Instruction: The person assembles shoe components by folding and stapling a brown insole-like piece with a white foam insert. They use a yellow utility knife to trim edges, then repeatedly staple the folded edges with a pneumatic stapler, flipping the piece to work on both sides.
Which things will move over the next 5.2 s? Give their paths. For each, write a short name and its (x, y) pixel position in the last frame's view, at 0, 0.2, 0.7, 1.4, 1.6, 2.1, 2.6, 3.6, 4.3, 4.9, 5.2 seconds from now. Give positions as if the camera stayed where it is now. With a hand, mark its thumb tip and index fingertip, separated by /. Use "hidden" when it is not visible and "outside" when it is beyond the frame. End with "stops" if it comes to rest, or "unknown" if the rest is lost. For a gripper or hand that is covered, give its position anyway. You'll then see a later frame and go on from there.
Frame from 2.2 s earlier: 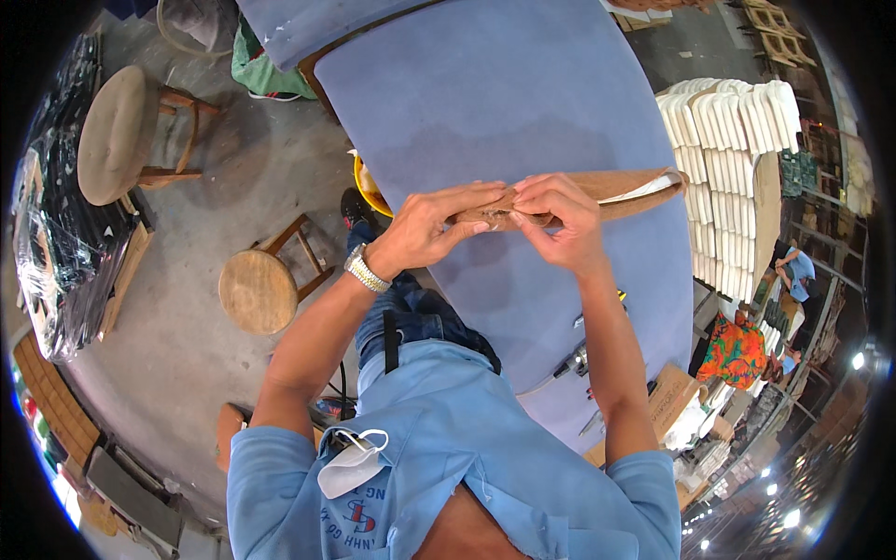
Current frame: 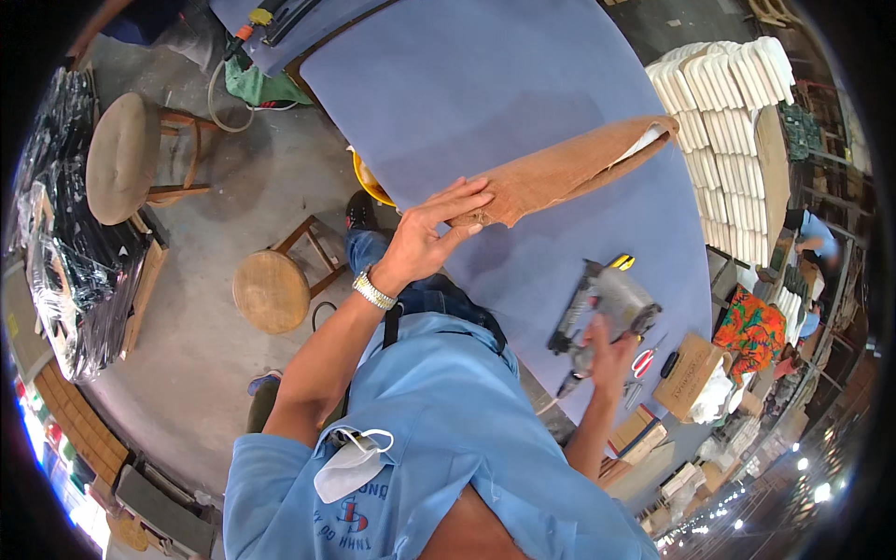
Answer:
silver pneumatic stapler: (606, 308) (550, 284) (526, 279) (495, 281) (494, 279) (497, 288) (493, 289) (492, 294) (486, 292) (503, 289) (500, 286)
left hand: (479, 229)/(491, 195) (479, 231)/(496, 194) (475, 237)/(500, 202) (459, 236)/(485, 190) (456, 233)/(482, 188) (458, 227)/(486, 190) (458, 223)/(486, 185) (454, 225)/(485, 190) (451, 233)/(480, 196) (460, 229)/(489, 195) (451, 233)/(486, 197)
right hand: (597, 318)/(606, 305) (515, 309)/(527, 286) (496, 298)/(508, 276) (465, 298)/(480, 278) (465, 296)/(482, 275) (469, 308)/(494, 275) (474, 301)/(492, 277) (467, 312)/(492, 276) (468, 312)/(487, 277) (479, 298)/(512, 245) (471, 297)/(504, 248)

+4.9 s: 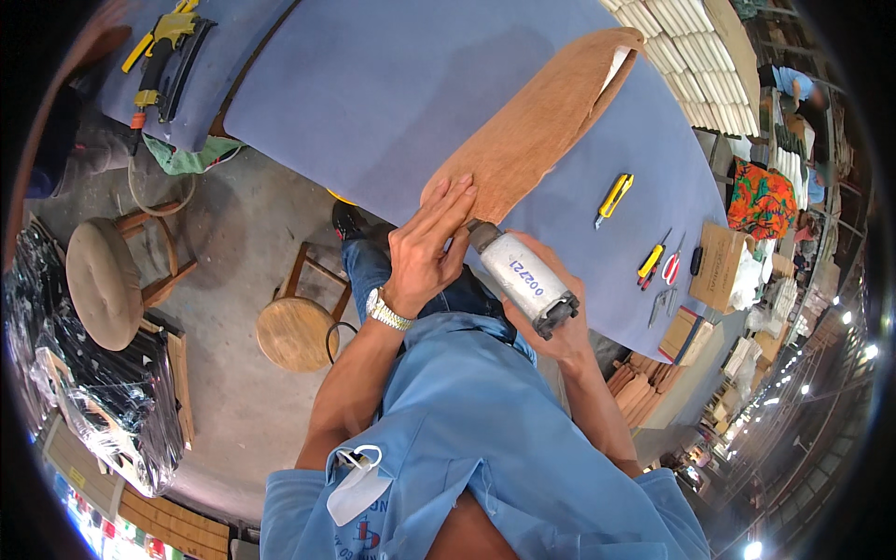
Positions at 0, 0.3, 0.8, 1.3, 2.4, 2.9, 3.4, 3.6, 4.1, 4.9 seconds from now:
brown fabric-covered padded panel: (529, 133) (529, 133) (532, 130) (529, 129) (528, 128) (529, 128) (531, 129) (530, 128) (530, 129) (541, 117)
silver pneumatic stapler: (521, 277) (517, 274) (511, 277) (508, 276) (508, 276) (510, 278) (510, 278) (511, 279) (510, 278) (566, 219)
left hand: (455, 230)/(472, 189) (447, 237)/(468, 192) (450, 228)/(466, 188) (444, 235)/(460, 188) (443, 234)/(461, 187) (448, 232)/(464, 190) (443, 232)/(464, 190) (443, 232)/(465, 189) (439, 236)/(460, 187) (479, 204)/(470, 166)
right hand: (501, 299)/(514, 234) (493, 299)/(506, 237) (493, 291)/(501, 234) (491, 293)/(498, 235) (490, 294)/(497, 233) (493, 298)/(502, 235) (491, 298)/(501, 237) (492, 299)/(502, 237) (493, 296)/(499, 237) (561, 224)/(567, 204)

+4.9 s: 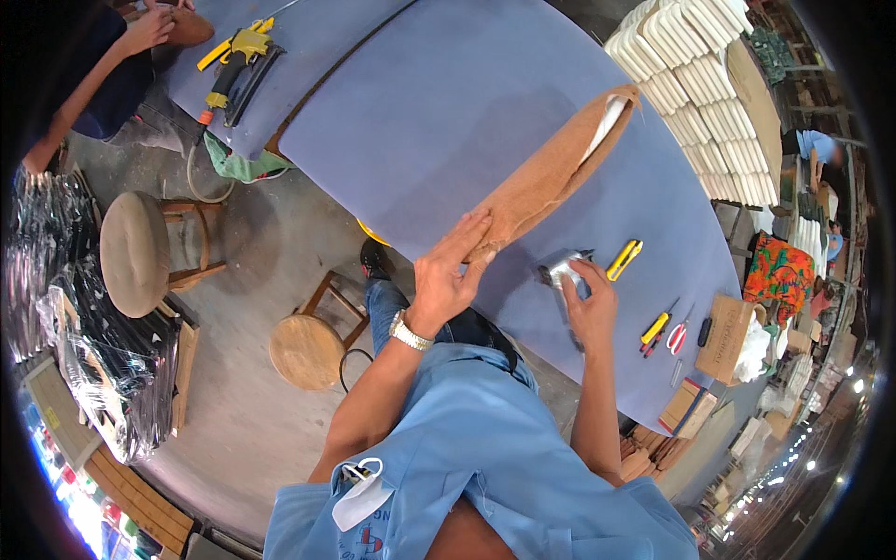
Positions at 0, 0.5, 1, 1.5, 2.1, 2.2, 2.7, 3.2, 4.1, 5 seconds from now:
brown fabric-covered padded panel: (549, 178) (547, 181) (535, 187) (522, 175) (519, 172) (519, 169) (509, 160) (519, 170) (513, 169) (528, 174)
silver pneumatic stapler: (568, 276) (572, 286) (572, 286) (572, 286) (572, 286) (572, 286) (572, 286) (572, 286) (565, 287) (523, 287)
left hand: (487, 251)/(482, 216) (483, 258)/(484, 224) (448, 242)/(461, 221) (448, 257)/(456, 228) (480, 263)/(457, 202) (471, 255)/(459, 191) (420, 242)/(410, 220) (469, 227)/(439, 204) (475, 221)/(454, 194) (489, 249)/(476, 217)
right hand: (564, 281)/(572, 263) (486, 232)/(512, 262) (492, 244)/(482, 266) (498, 251)/(486, 270) (492, 235)/(483, 256) (488, 231)/(481, 258) (466, 231)/(450, 247) (475, 238)/(460, 246) (528, 315)/(537, 292) (495, 315)/(497, 296)

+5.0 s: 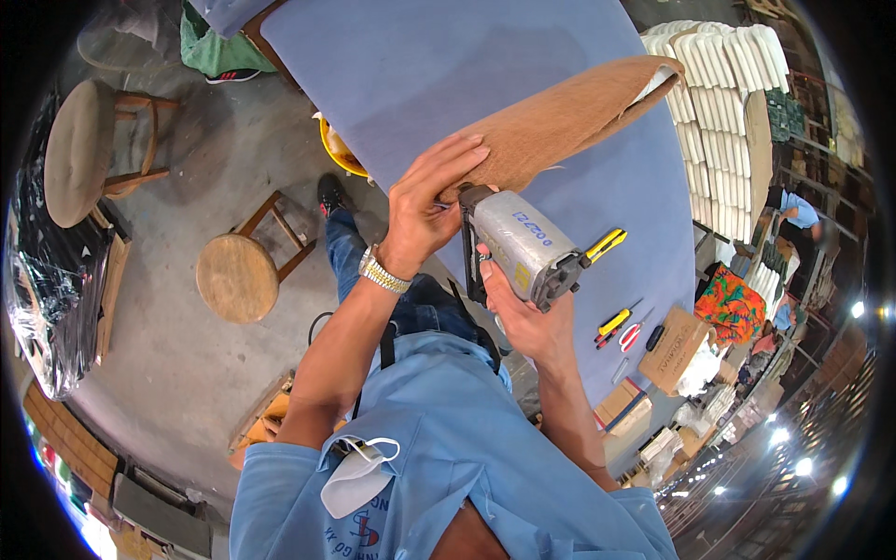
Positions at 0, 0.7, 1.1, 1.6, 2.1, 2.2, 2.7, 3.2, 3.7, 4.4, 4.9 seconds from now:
brown fabric-covered padded panel: (560, 120) (562, 124) (561, 125) (562, 128) (557, 134) (560, 133) (554, 135) stops
silver pneumatic stapler: (518, 245) (518, 261) (510, 258) (505, 265) (500, 275) (503, 276) (492, 279) (492, 275) (493, 278) stops
left hand: (486, 192)/(486, 149) (482, 197)/(485, 156) (483, 201)/(483, 158) (481, 205)/(480, 161) (471, 213)/(482, 170) (470, 209)/(483, 167) (464, 206)/(479, 168) (474, 211)/(477, 169) (467, 209)/(478, 165) (442, 211)/(475, 168) (469, 209)/(479, 168)
right hand: (481, 272)/(487, 250) (482, 279)/(482, 256) (472, 284)/(476, 267) (468, 290)/(477, 263) (471, 298)/(483, 270) (469, 298)/(484, 269) (466, 307)/(481, 265) (463, 305)/(477, 272) (469, 302)/(482, 262) stops

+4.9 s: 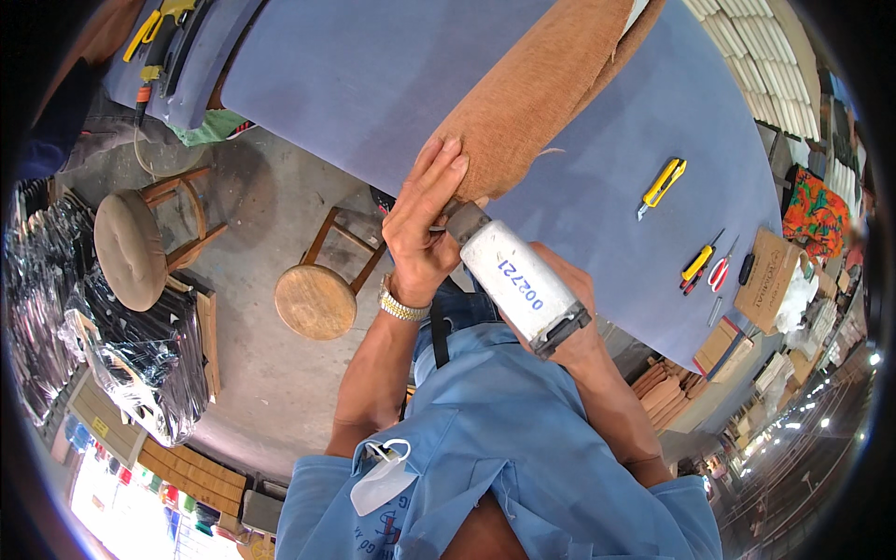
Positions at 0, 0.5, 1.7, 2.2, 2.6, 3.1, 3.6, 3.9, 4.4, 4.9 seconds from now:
brown fabric-covered padded panel: (536, 87) (530, 83) (533, 88) (532, 86) (532, 90) (533, 82) (530, 79) (521, 77) (535, 73) (588, 91)
silver pneumatic stapler: (515, 277) (514, 272) (514, 271) (513, 263) (512, 265) (512, 264) (513, 259) (506, 252) (568, 258) (650, 250)
left hand: (477, 200)/(464, 158) (467, 198)/(455, 150) (475, 202)/(459, 157) (477, 196)/(456, 151) (478, 200)/(431, 136) (470, 197)/(447, 141) (463, 192)/(450, 140) (459, 187)/(445, 139) (460, 173)/(446, 117) (459, 131)/(456, 33)
right hand: (493, 298)/(501, 261) (493, 296)/(498, 258) (493, 306)/(495, 255) (497, 297)/(498, 251) (498, 296)/(500, 252) (496, 297)/(497, 252) (496, 288)/(497, 243) (491, 284)/(494, 239) (532, 271)/(547, 229) (634, 232)/(653, 216)

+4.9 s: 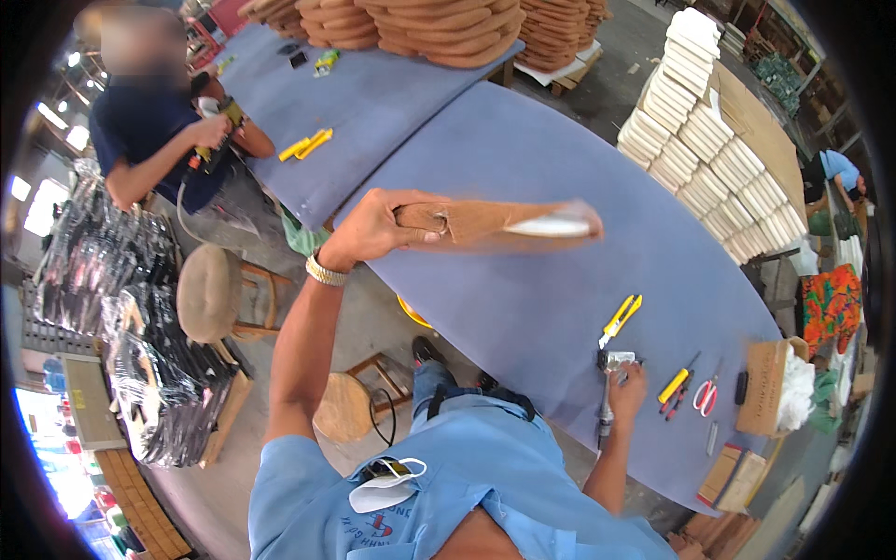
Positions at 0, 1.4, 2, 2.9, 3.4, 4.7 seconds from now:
brown fabric-covered padded panel: (493, 225) (538, 302) (527, 263) (520, 273) stops
silver pneumatic stapler: (616, 372) (621, 374) (621, 374) (621, 374) (614, 388) (590, 332)
left hand: (438, 238)/(444, 205) (567, 284)/(566, 274) (558, 294)/(555, 282) (564, 286)/(556, 286) (567, 284)/(558, 284) (566, 289)/(561, 292)
right hand: (612, 370)/(629, 355) (557, 313)/(540, 324) (574, 280)/(565, 260) (570, 304)/(572, 274) (592, 407)/(622, 393) (561, 357)/(597, 328)

